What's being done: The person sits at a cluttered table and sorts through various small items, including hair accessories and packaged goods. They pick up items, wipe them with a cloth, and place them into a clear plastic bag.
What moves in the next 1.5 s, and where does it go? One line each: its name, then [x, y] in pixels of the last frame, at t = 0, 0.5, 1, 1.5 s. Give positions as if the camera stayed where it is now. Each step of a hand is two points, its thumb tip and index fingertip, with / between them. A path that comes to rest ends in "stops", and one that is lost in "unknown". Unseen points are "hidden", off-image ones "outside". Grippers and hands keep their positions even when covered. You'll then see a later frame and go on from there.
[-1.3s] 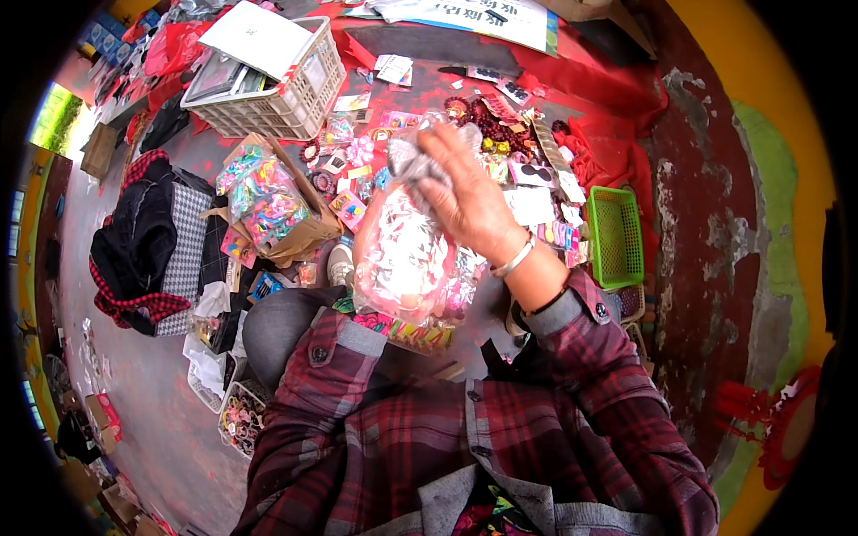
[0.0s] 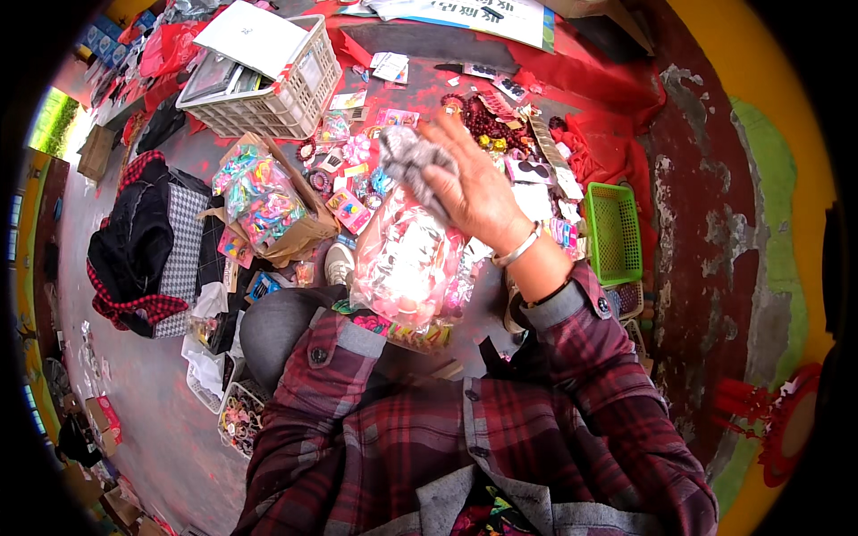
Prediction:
gray cloth: [416, 163] [426, 146] [375, 208] [345, 267]
clear plastic packet of hair clips: [406, 257] [404, 251] [405, 221] [380, 192]
left hand: [395, 200]/[433, 200] [391, 195]/[429, 197] [377, 220]/[378, 206] [346, 194]/[370, 181]
right hand: [422, 182]/[420, 134] [449, 177]/[431, 138] [418, 224]/[383, 199] [388, 287]/[354, 267]

